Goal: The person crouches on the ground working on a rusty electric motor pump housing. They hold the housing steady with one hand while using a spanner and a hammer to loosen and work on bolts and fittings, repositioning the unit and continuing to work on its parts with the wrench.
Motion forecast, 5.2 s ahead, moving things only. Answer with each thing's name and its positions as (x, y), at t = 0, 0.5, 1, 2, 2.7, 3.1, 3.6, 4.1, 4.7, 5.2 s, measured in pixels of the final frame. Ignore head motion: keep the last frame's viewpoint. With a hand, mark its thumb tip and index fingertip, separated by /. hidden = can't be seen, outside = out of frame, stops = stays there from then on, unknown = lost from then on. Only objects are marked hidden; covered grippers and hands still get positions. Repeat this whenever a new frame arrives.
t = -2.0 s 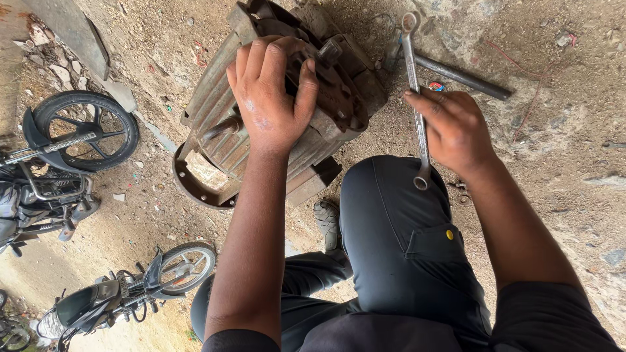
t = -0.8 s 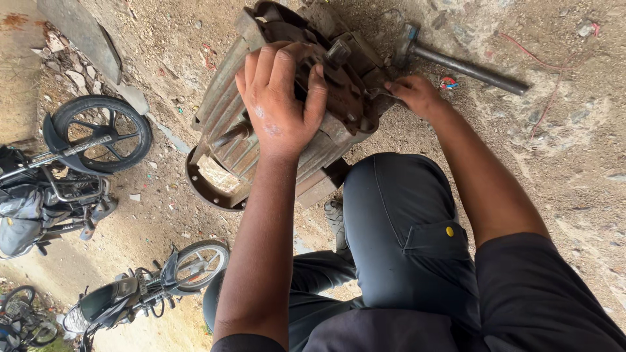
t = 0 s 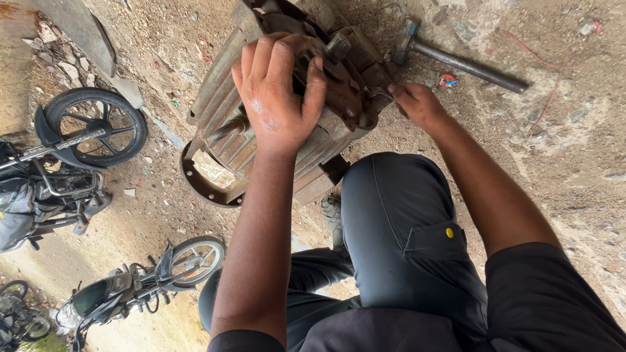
silver double-ended ring spanner: (395, 99) (395, 108) (404, 116) (404, 134) (330, 44) (362, 26) (438, 71) (434, 78) (398, 99) (396, 102)
right hand: (386, 84)/(389, 98) (388, 90)/(393, 114) (399, 121)/(401, 115) (397, 137)/(386, 125) (332, 59)/(331, 38) (359, 18)/(369, 7) (448, 79)/(447, 63) (419, 87)/(421, 82) (387, 85)/(391, 113) (388, 91)/(391, 106)

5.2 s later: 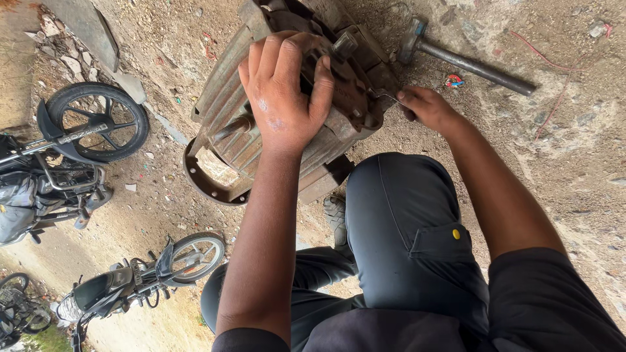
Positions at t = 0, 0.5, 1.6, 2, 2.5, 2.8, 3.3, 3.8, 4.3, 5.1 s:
silver double-ended ring spanner: (401, 102) (386, 115) (429, 66) (448, 46) (406, 104) (416, 118) (338, 64) (330, 22) (420, 70) (418, 68)
left hand: (324, 60)/(312, 42) (324, 61)/(313, 43) (324, 56)/(306, 27) (323, 58)/(306, 31) (324, 61)/(305, 31) (325, 58)/(307, 29) (313, 55)/(306, 26) (313, 54)/(305, 25) (313, 54)/(308, 28) (314, 54)/(306, 30)
right hand: (393, 91)/(396, 106) (400, 118)/(376, 109) (432, 63)/(416, 59) (451, 37)/(436, 61) (405, 99)/(402, 106) (413, 134)/(414, 119) (335, 86)/(335, 62) (323, 34)/(333, 16) (440, 104)/(422, 89) (421, 76)/(406, 81)

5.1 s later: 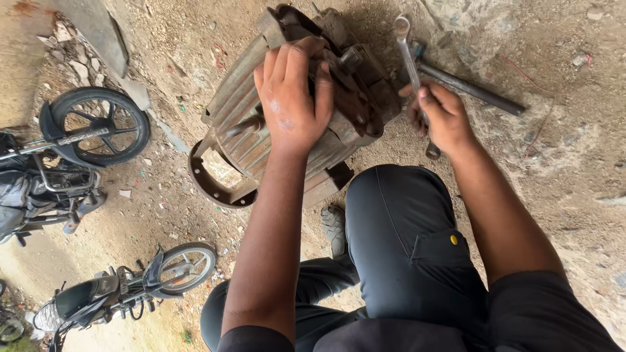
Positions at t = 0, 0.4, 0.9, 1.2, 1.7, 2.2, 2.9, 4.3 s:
silver double-ended ring spanner: (417, 86) (410, 86) (400, 110) (400, 109) (400, 103) (407, 126) (404, 131) (411, 147)
right hand: (419, 94)/(405, 98) (411, 84)/(410, 97) (389, 102)/(399, 119) (388, 102)/(396, 109) (387, 97)/(392, 107) (399, 112)/(402, 131) (404, 141)/(396, 119) (398, 143)/(389, 111)

